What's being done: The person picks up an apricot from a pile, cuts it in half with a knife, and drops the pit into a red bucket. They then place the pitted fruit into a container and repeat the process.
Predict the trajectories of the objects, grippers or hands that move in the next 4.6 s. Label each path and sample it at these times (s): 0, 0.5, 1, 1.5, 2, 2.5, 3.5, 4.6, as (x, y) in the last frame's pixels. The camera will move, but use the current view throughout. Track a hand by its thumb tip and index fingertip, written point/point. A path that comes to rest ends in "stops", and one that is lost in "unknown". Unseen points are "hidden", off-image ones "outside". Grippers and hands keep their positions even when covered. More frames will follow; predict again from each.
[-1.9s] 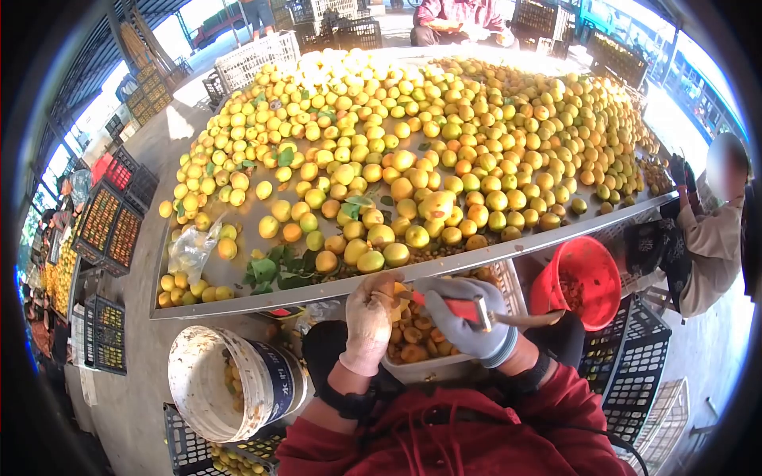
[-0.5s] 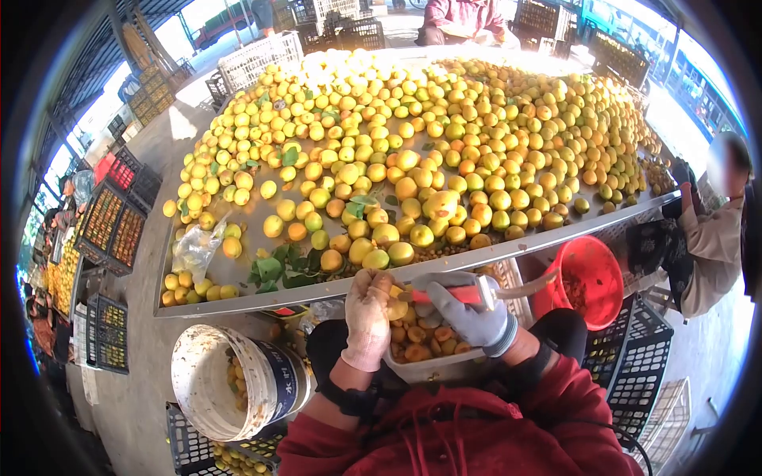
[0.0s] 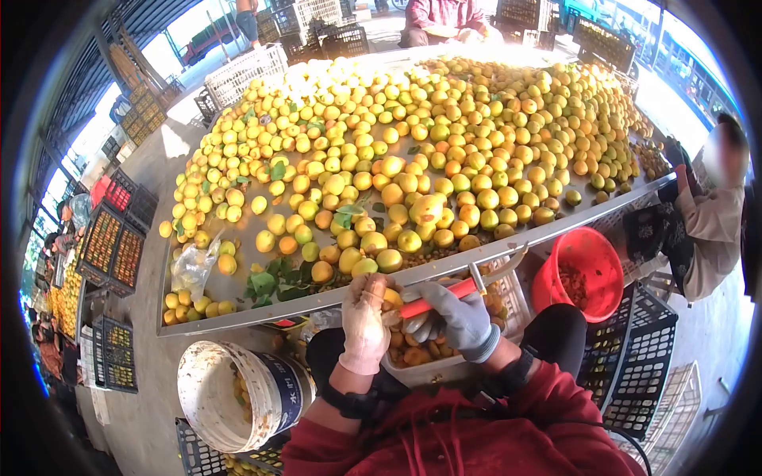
red-handled curved knife: (473, 284) (478, 301) (475, 288) (483, 312) (505, 289) (484, 303) (499, 276) (481, 282)
left hand: (378, 277)/(384, 279) (377, 277)/(389, 282) (371, 284)/(380, 290) (374, 281)/(383, 288) (370, 277)/(379, 271) (369, 280)/(381, 282) (360, 275)/(377, 268) (372, 296)/(373, 276)
right hand: (430, 288)/(409, 295) (427, 301)/(416, 286) (428, 287)/(412, 294) (428, 296)/(413, 304) (463, 268)/(429, 283) (430, 294)/(411, 298) (460, 265)/(433, 288) (433, 272)/(417, 290)

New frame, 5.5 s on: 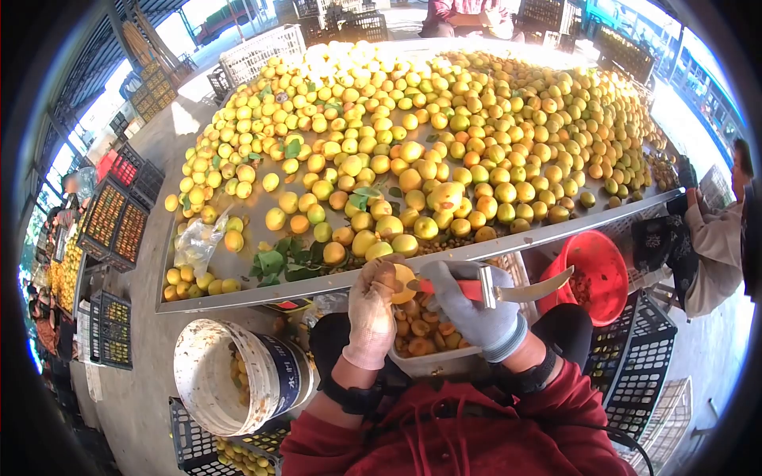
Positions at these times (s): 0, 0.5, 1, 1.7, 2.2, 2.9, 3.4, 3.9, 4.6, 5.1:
red-handled curved knife: (486, 289) (468, 298) (469, 321) (485, 307) (500, 290) (496, 290) (506, 288) (505, 288) (500, 283) (505, 278)
cut yellow apricot: (400, 284) (394, 286) (398, 280) (395, 294) (385, 289) (385, 284) (392, 285) (394, 291) stops
left hand: (385, 265)/(397, 258) (389, 269)/(397, 264) (379, 259)/(392, 256) (377, 277)/(386, 269) (365, 270)/(377, 266) (361, 261)/(371, 259) (367, 260)/(381, 259) (371, 262)/(387, 265) (377, 262)/(387, 266) (376, 265)/(382, 270)
right hand: (434, 281)/(427, 272) (425, 286)/(416, 279) (426, 293)/(425, 290) (425, 306)/(425, 286) (457, 268)/(425, 280) (451, 263)/(417, 278) (464, 261)/(430, 276) (466, 262)/(429, 280) (465, 262)/(428, 277) (465, 262)/(438, 273)

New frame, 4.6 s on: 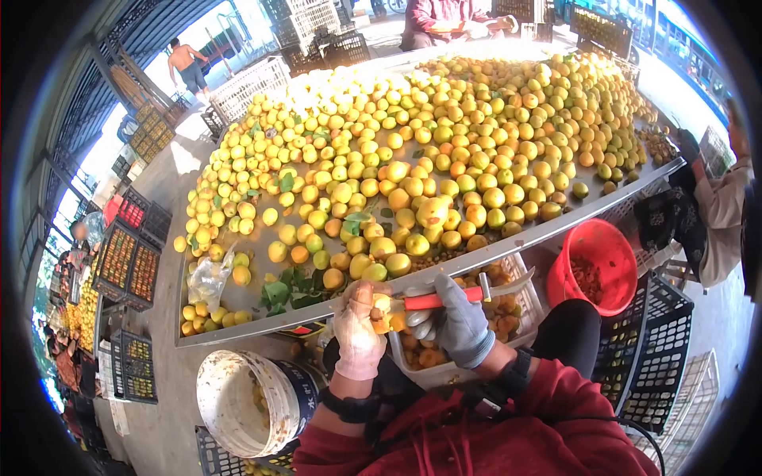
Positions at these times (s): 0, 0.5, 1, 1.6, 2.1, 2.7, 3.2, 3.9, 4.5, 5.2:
red-handled curved knife: (483, 292) (488, 287) (445, 287) (443, 308) (429, 292) (498, 289) (452, 294) (447, 304) (441, 309) (458, 304)
cut yellow apricot: (383, 313) (380, 313) (399, 309) (394, 314) hidden hidden (428, 309) hidden hidden (400, 323)
left hand: (362, 286)/(374, 288) (364, 287)/(371, 291) (395, 291)/(387, 279) (396, 325)/(388, 294) (418, 323)/(417, 287) (447, 319)/(454, 271) (425, 333)/(415, 290) (424, 336)/(424, 293) (419, 341)/(420, 298) (398, 328)/(401, 299)
right hand: (446, 276)/(413, 294) (445, 276)/(423, 289) (414, 306)/(404, 300) (411, 321)/(402, 310) (412, 318)/(403, 305) (474, 297)/(459, 312) (418, 314)/(409, 311) (423, 317)/(418, 332) (420, 323)/(417, 342) (431, 327)/(423, 334)

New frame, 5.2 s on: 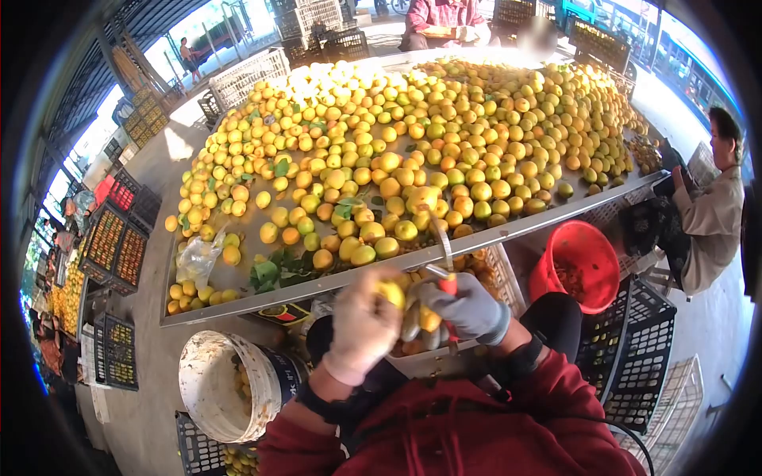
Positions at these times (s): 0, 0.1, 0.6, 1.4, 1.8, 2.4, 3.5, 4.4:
red-handled curved knife: (445, 277) (436, 282) (463, 251) (471, 254) (466, 257) (462, 257) (449, 246) (429, 246)
cut yellow apricot: (389, 294) (385, 291) (379, 285) (203, 383) (211, 399) hidden hidden hidden
orange apricot: (290, 236) (290, 236) (290, 236) (290, 236) (290, 236) (290, 236) (296, 197) (382, 245)
left hand: (388, 300)/(392, 270) (379, 296)/(386, 266) (381, 292)/(382, 258) (211, 387)/(201, 377) (216, 404)/(202, 393) (246, 329)/(235, 314) (286, 197)/(294, 193) (363, 241)/(377, 228)
right hand: (419, 297)/(411, 305) (422, 298)/(411, 302) (451, 263)/(454, 255) (453, 262)/(448, 247) (446, 267)/(442, 251) (443, 263)/(446, 272) (444, 263)/(450, 260) (433, 256)/(423, 275)

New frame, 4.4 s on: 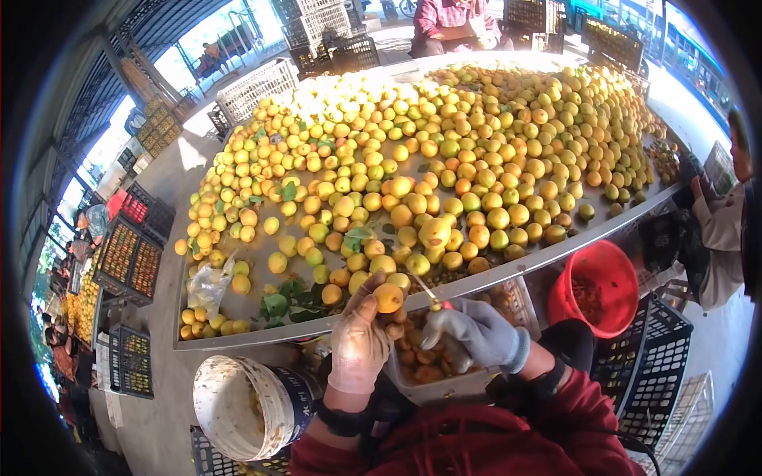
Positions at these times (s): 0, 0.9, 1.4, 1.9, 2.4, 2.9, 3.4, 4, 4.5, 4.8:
red-handled curved knife: (437, 303) (418, 291) (414, 293) (424, 246) (422, 299) (410, 311) (399, 313) (391, 317) (396, 317) (398, 317)
orange apricot: (388, 297) (393, 296) (387, 296) (355, 276) (342, 285) (343, 294) (336, 298) (332, 290) (346, 289) (355, 295)
left hand: (368, 296)/(383, 279) (382, 298)/(390, 280) (382, 298)/(380, 276) (353, 282)/(346, 261) (335, 296)/(329, 264) (348, 316)/(334, 276) (331, 310)/(333, 279) (340, 300)/(331, 272) (340, 297)/(353, 276) (348, 299)/(354, 277)
right hand: (441, 317)/(430, 332) (419, 301)/(408, 310) (401, 307)/(403, 313) (418, 260)/(436, 257) (427, 320)/(416, 285) (417, 332)/(409, 302) (407, 330)/(401, 304) (392, 339)/(401, 324) (388, 334)/(406, 324) (390, 334)/(409, 327)

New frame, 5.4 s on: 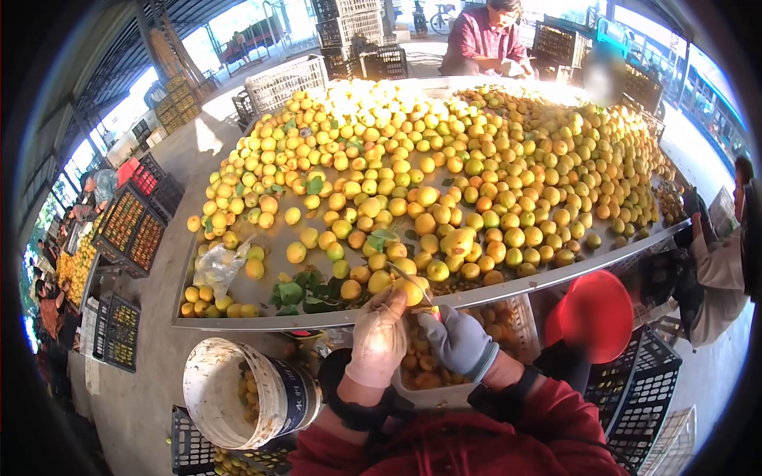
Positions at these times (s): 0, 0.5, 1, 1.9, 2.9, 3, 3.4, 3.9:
red-handled curved knife: (432, 308) (432, 314) (445, 319) (479, 302) (486, 297) (483, 298) (486, 302) (494, 307)
orange apricot: (407, 292) (415, 297) (426, 300) (454, 321) (449, 330) (446, 326) (447, 333) (428, 320)
left hand: (402, 297)/(411, 279) (410, 297)/(422, 288) (419, 301)/(427, 292) (440, 345)/(450, 301) (446, 343)/(448, 309) (441, 340)/(445, 309) (441, 341)/(449, 314) (428, 335)/(427, 296)
right hand: (421, 323)/(432, 322) (425, 325)/(437, 321) (447, 325)/(435, 337) (448, 332)/(454, 312) (470, 320)/(465, 322) (466, 319)/(461, 322) (467, 321)/(464, 319) (486, 317)/(486, 316)

